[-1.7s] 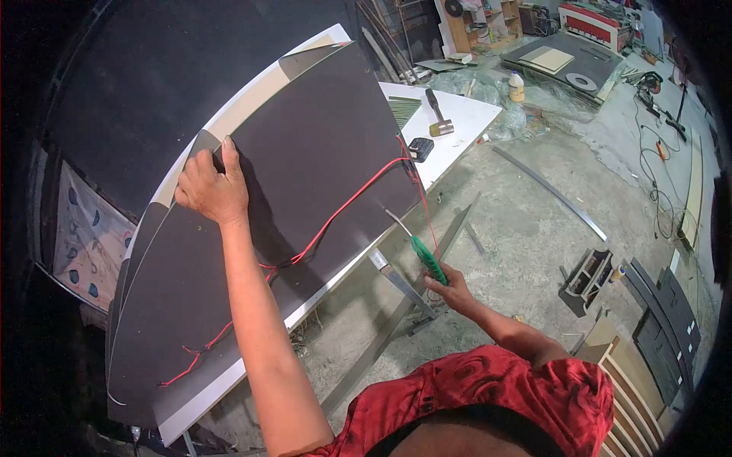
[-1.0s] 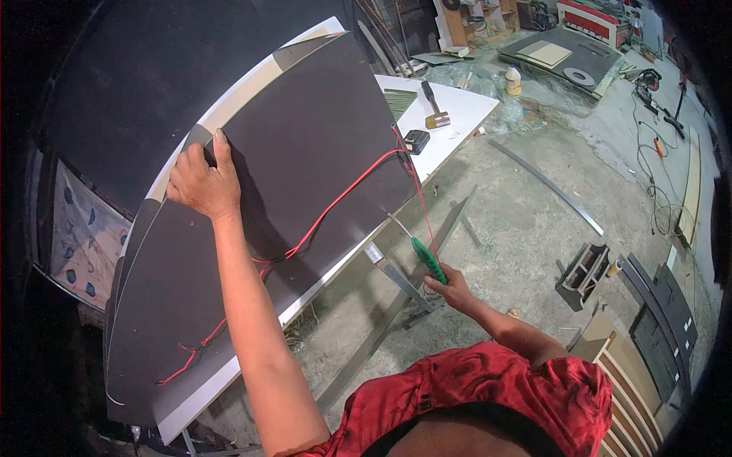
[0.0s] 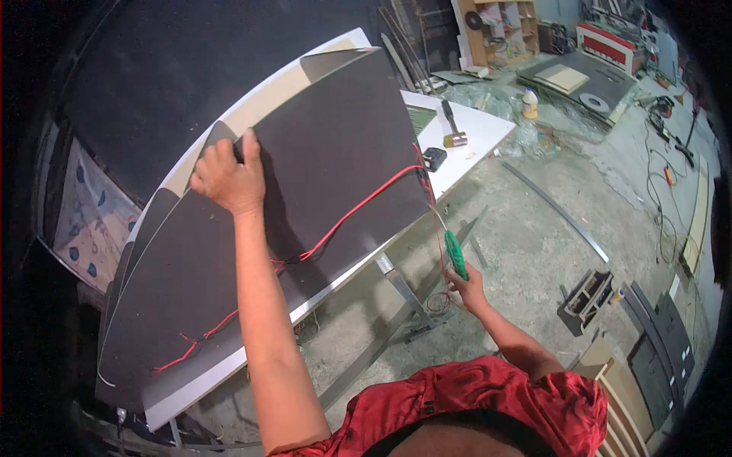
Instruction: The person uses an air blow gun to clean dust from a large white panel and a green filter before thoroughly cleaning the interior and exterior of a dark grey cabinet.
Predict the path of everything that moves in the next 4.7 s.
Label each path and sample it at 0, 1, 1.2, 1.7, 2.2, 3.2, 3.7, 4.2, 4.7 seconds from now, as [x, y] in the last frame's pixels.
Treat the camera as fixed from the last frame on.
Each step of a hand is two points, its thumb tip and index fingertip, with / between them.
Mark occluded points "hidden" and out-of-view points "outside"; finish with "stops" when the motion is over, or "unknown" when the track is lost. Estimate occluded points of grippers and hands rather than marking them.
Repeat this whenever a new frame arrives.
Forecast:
green air blow gun: [453, 248] [321, 189] [305, 202] [294, 210] [335, 245] [364, 272] [365, 267] [364, 266] [388, 288]
left hand: [252, 134]/[233, 146] [175, 195]/[174, 213] [176, 194]/[173, 216] [184, 193]/[173, 217] stops
right hand: [449, 271]/[449, 272] [331, 238]/[337, 225] [315, 247]/[322, 233] [301, 251]/[309, 239] [343, 281]/[345, 264] [373, 303]/[375, 289] [374, 298]/[377, 287] [371, 297]/[371, 286] [397, 316]/[398, 306]

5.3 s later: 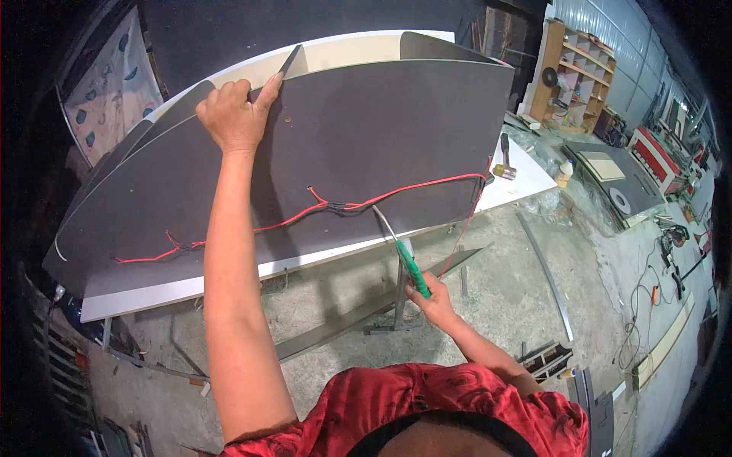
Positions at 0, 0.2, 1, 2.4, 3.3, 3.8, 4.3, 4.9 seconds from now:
green air blow gun: [409, 264] [412, 268] [414, 284] [335, 162] [344, 194] [472, 226] [483, 243] [240, 83]
left hand: [284, 83]/[249, 101] [285, 83]/[249, 99] [281, 83]/[248, 99] [262, 78]/[248, 96] [267, 79]/[247, 97] [276, 85]/[257, 63] [489, 279]/[498, 257] [218, 74]/[236, 67]
right hand: [408, 292]/[410, 284] [410, 296]/[413, 289] [413, 306]/[417, 307] [334, 207]/[346, 196] [345, 236]/[353, 219] [460, 274]/[466, 259] [482, 287]/[464, 292] [478, 438]/[478, 434]

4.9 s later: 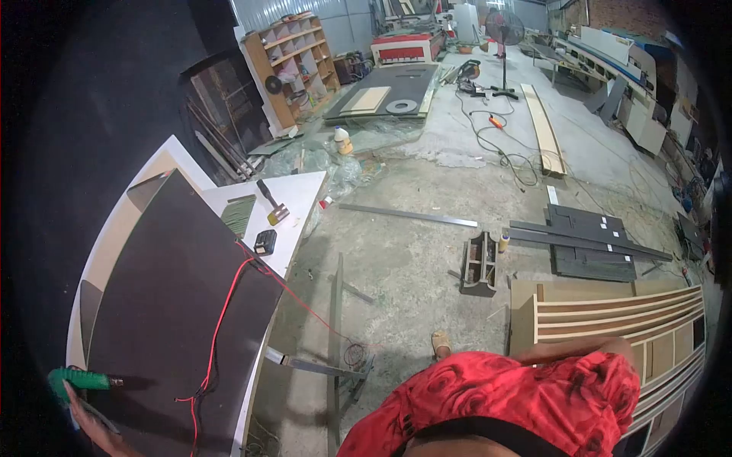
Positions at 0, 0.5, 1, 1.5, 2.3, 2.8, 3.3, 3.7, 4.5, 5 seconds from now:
green air blow gun: [78, 379] [85, 370] [84, 371] [86, 371] [86, 371] [86, 371] [88, 367] [88, 365] stops
right hand: [496, 378]/[494, 373] [505, 367]/[505, 362] [499, 370]/[500, 367] [502, 367]/[504, 365] [499, 361]/[502, 360] [496, 363]/[500, 363] [499, 372]/[504, 372] [502, 370]/[506, 368] [504, 361]/[511, 363] [502, 371]/[508, 369]

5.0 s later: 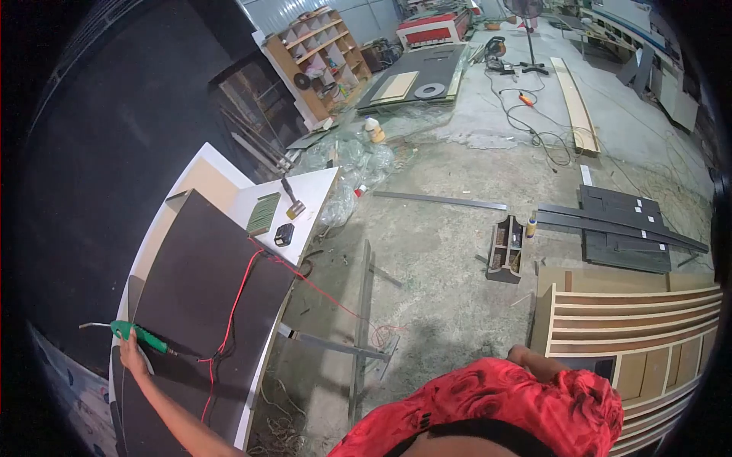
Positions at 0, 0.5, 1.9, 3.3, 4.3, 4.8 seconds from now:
green air blow gun: [133, 332] [134, 331] [131, 336] [177, 362] [174, 361] [197, 368]
right hand: [504, 363]/[511, 361] [499, 360]/[505, 359] [150, 358]/[156, 357] [189, 383]/[194, 374] [183, 381]/[194, 372] [208, 385]/[212, 378]

